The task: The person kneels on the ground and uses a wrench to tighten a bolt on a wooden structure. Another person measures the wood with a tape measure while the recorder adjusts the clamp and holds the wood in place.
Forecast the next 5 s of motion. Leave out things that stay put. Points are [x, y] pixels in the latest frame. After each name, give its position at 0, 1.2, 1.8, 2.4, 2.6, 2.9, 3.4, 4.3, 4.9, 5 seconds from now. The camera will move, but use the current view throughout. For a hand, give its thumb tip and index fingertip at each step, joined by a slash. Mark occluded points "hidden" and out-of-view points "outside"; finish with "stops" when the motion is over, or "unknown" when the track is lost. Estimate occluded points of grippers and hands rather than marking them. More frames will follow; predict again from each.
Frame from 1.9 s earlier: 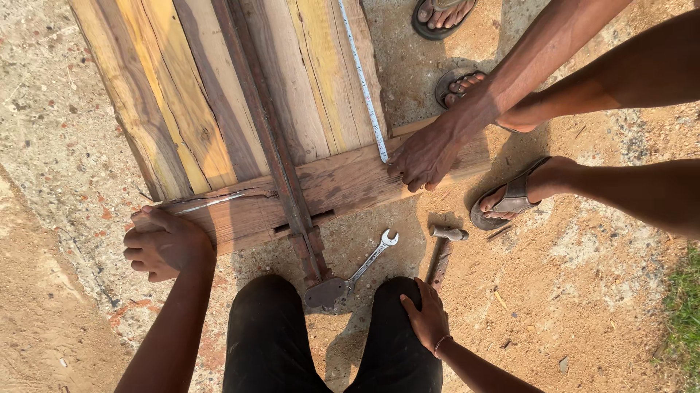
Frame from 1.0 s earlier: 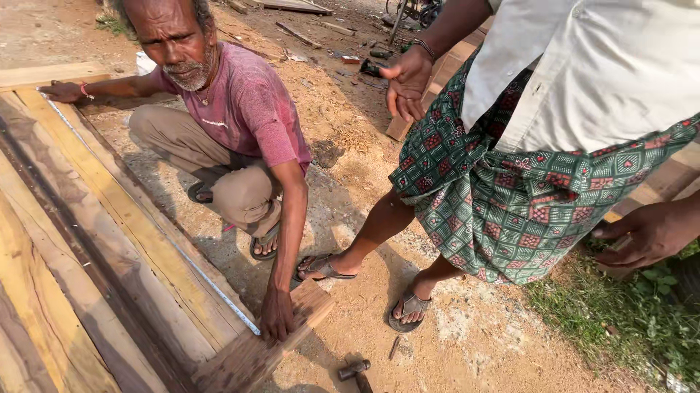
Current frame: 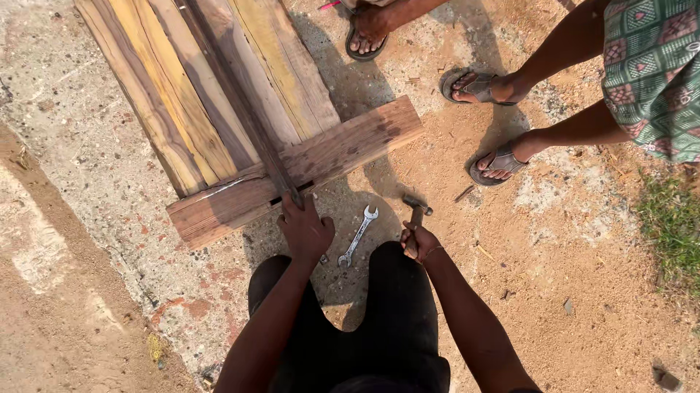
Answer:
ball-peen hammer: [415, 224] [397, 226] [435, 250] [404, 230] [439, 268] [389, 204] [434, 273] [441, 235] stops
wooden plank panel with bar clamp: [246, 109] [246, 109] [246, 109] [246, 109] [246, 109] [246, 109] [246, 109] [246, 109] [263, 172] [261, 172]
left hand: [324, 222]/[305, 198] [325, 229]/[310, 207] [328, 229]/[314, 209] [328, 231]/[313, 211] [329, 231]/[313, 211] [330, 235]/[315, 212] [330, 234]/[313, 211] [207, 227]/[177, 244] [188, 219]/[199, 231] [192, 221]/[200, 233]
right hand: [403, 222]/[406, 231] [382, 219]/[386, 222] [429, 244]/[435, 248] [397, 228]/[402, 233] [411, 241]/[417, 241] [377, 198]/[384, 204] [424, 254]/[430, 255] [428, 241]/[431, 244] [438, 184]/[445, 184] [435, 154]/[444, 158]

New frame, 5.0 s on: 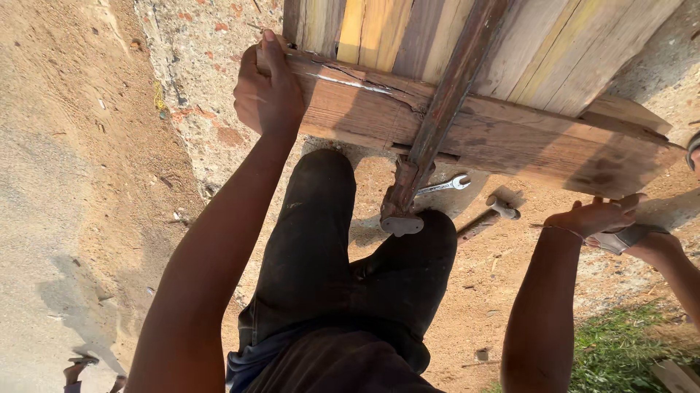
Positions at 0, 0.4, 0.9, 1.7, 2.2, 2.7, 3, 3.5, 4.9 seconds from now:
wooden plank panel with bar clamp: [452, 85] [472, 77] [492, 69] [520, 52] [488, 63] [483, 24] outside outside [517, 2]
left hand: [270, 37]/[268, 49] [262, 47]/[263, 46] [266, 55]/[268, 54] [277, 62]/[283, 60] [263, 68]/[268, 68] [250, 56]/[261, 68] [254, 46]/[257, 57] [253, 45]/[257, 64] [261, 39]/[262, 63]
right hand: [623, 203]/[617, 204] [653, 167]/[642, 178] [664, 169]/[652, 177] [664, 201]/[646, 217] [669, 188]/[657, 209] [671, 159]/[664, 184] [677, 158]/[671, 185] [696, 154]/[689, 184] [692, 157]/[683, 186]

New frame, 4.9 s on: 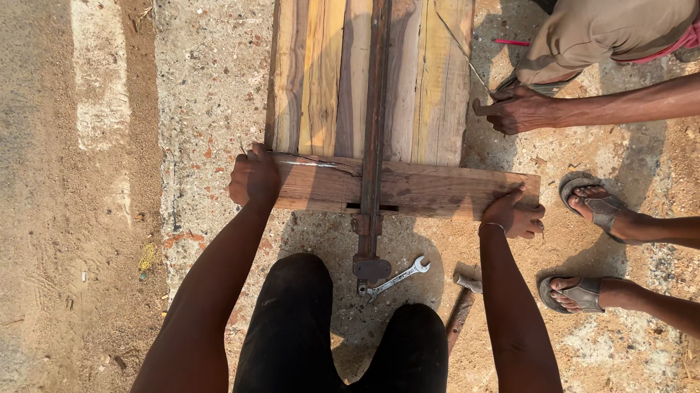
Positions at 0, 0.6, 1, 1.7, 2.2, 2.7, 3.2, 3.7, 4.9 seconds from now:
wooden plank panel with bar clamp: [375, 120] [376, 143] [376, 163] [376, 150] [375, 145] [375, 141] [363, 132] [380, 96] [362, 139]
left hand: [258, 147]/[256, 169] [262, 147]/[261, 166] [263, 149]/[262, 170] [258, 147]/[259, 171] [258, 147]/[258, 168] [263, 139]/[247, 150] [268, 116]/[254, 113] [256, 108]/[261, 117] [258, 187]/[235, 170]
right hand: [524, 190]/[541, 213] [525, 189]/[542, 212] [520, 195]/[539, 216] [518, 193]/[535, 212] [517, 192]/[533, 213] [519, 197]/[533, 219] [510, 188]/[526, 210] [499, 196]/[528, 214] [423, 343]/[446, 340]

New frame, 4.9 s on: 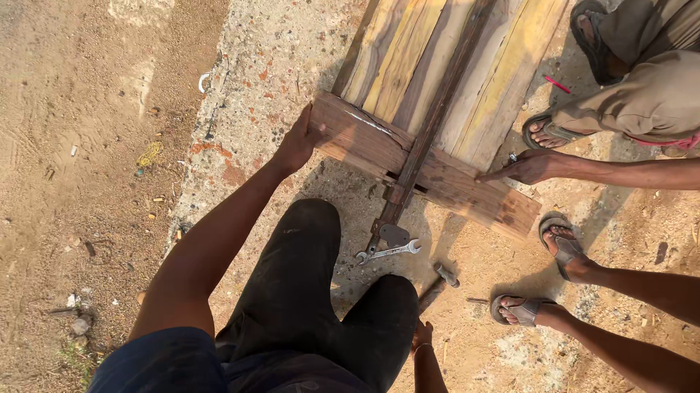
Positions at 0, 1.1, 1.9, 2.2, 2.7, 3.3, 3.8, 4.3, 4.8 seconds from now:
ball-peen hammer: [432, 291] [284, 225] [248, 133] [135, 107] [162, 90] [241, 161] [202, 184] [224, 195] [255, 163]
wooden plank panel with bar clamp: [435, 115] [449, 156] stops
left hand: [317, 123]/[297, 98] [321, 232]/[319, 234] [267, 141]/[257, 130] [170, 102]/[158, 101] [203, 89]/[184, 90] [273, 165]/[264, 144] [216, 208]/[212, 180] [250, 225]/[224, 186] [290, 183]/[266, 148]
right hand: [395, 310]/[413, 313] [346, 342]/[337, 319] [420, 322]/[414, 315] [421, 319]/[416, 313] [420, 315]/[415, 307] [409, 306]/[405, 304] [415, 304]/[410, 302] [418, 298]/[413, 295] [426, 284]/[428, 284]

